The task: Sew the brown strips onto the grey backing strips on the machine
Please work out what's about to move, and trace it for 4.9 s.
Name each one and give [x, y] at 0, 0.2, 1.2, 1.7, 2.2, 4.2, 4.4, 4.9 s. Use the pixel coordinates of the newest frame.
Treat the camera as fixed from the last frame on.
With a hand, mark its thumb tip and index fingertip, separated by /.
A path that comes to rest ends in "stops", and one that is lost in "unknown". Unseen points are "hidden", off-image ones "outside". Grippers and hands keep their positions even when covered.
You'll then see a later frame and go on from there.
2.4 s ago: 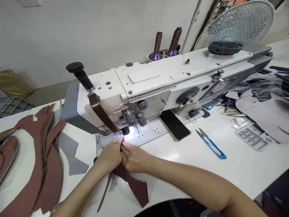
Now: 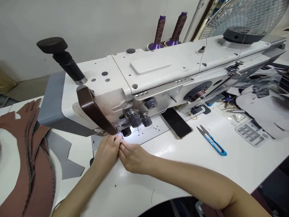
brown and grey sewn fabric piece: [119, 138] [119, 138] [107, 139] [74, 111] [75, 115] hidden hidden hidden
left hand: [114, 142]/[120, 139] [114, 141]/[120, 138] [112, 137]/[116, 138] [116, 136]/[118, 140] unknown
right hand: [122, 154]/[119, 150] [122, 154]/[118, 148] [120, 153]/[114, 144] [120, 154]/[111, 149] [118, 154]/[112, 151] [127, 149]/[122, 144] [127, 150]/[119, 147] [128, 150]/[117, 149]

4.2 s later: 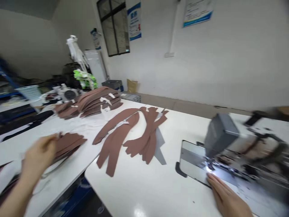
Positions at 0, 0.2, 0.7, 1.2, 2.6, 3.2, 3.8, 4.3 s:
narrow brown fabric strip: hidden [143, 138] [147, 132] [178, 165] [195, 205] [203, 209] [208, 214] [208, 213]
curved brown panel with grey backing: [113, 145] [113, 145] [113, 145] [113, 145] [165, 172] [177, 184] [181, 187] [181, 187]
right hand: [214, 188]/[206, 178] [218, 188]/[206, 177] [222, 190]/[206, 176] [186, 176]/[174, 165] [194, 213]/[191, 194] [205, 196]/[202, 186] [212, 201]/[208, 190] [212, 200]/[209, 189]

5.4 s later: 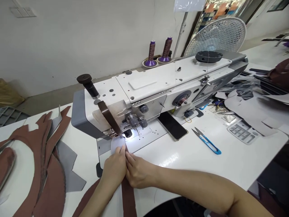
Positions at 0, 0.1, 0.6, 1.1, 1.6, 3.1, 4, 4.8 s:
narrow brown fabric strip: [127, 188] [127, 188] [128, 186] [127, 183] [126, 180] [126, 156] [125, 146] [124, 145]
curved brown panel with grey backing: [100, 184] [100, 183] [100, 181] [102, 179] [102, 176] [115, 147] [116, 142] [117, 141]
left hand: [121, 156]/[123, 146] [120, 155]/[122, 146] [120, 154]/[122, 145] [120, 153]/[122, 145] [121, 152]/[123, 145] [120, 154]/[123, 150] [121, 148]/[124, 149] [121, 148]/[124, 148]
right hand: [127, 170]/[124, 164] [127, 170]/[124, 163] [126, 169]/[123, 162] [126, 168]/[123, 161] [125, 167]/[123, 161] [119, 176]/[119, 165] [122, 163]/[120, 158] [124, 163]/[120, 155]

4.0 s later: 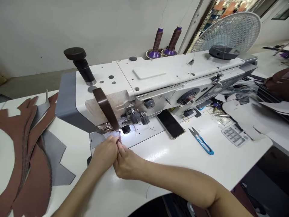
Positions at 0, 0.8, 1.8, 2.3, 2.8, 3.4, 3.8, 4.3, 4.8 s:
narrow brown fabric strip: [120, 140] [119, 139] [117, 134] hidden hidden [88, 104] [84, 103] [88, 103] [95, 122]
curved brown panel with grey backing: [111, 136] [112, 135] [113, 133] [114, 140] [72, 100] [84, 106] [82, 106] [86, 107] [88, 127]
left hand: [115, 143]/[118, 143] [115, 142]/[119, 142] [115, 140]/[117, 141] [110, 138]/[116, 134] [112, 136]/[117, 133] [112, 136]/[118, 132] [115, 136]/[118, 136] [114, 134]/[118, 132] [106, 165]/[115, 164]
right hand: [116, 158]/[114, 153] [118, 158]/[115, 150] [121, 150]/[117, 143] [120, 149]/[116, 142] [123, 149]/[117, 142] [127, 147]/[118, 142] [127, 147]/[117, 143] [126, 147]/[116, 142] [121, 147]/[115, 147]

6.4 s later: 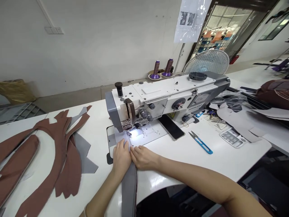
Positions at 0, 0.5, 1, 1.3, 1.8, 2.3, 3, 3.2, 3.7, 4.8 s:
narrow brown fabric strip: [136, 182] [137, 176] [137, 174] [136, 173] [137, 172] [136, 168] [135, 160] [133, 156] [132, 152] [128, 141]
curved brown panel with grey backing: [129, 184] [130, 177] [130, 175] [129, 174] [131, 173] [129, 169] [130, 162] [130, 159] [128, 156] [122, 141]
left hand: [125, 147]/[127, 141] [125, 144]/[128, 137] [126, 145]/[129, 137] [127, 145]/[128, 140] [127, 142]/[128, 140] [125, 141]/[128, 137] stops
right hand: [134, 156]/[133, 153] [136, 154]/[132, 150] [135, 155]/[132, 151] [135, 155]/[132, 153] [135, 151]/[133, 150] [135, 151]/[133, 149] [135, 149]/[133, 148] [134, 149]/[132, 147] [134, 149]/[130, 145] [133, 149]/[129, 146]

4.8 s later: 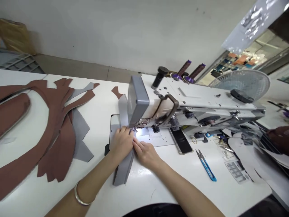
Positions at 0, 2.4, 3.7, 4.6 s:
narrow brown fabric strip: [133, 137] [115, 172] [112, 174] [105, 186]
curved brown panel with grey backing: [126, 136] [107, 173] [101, 177] [91, 192]
right hand: [137, 148]/[132, 143] [111, 192]/[113, 180] [113, 165]/[108, 156] [115, 163]/[109, 156]

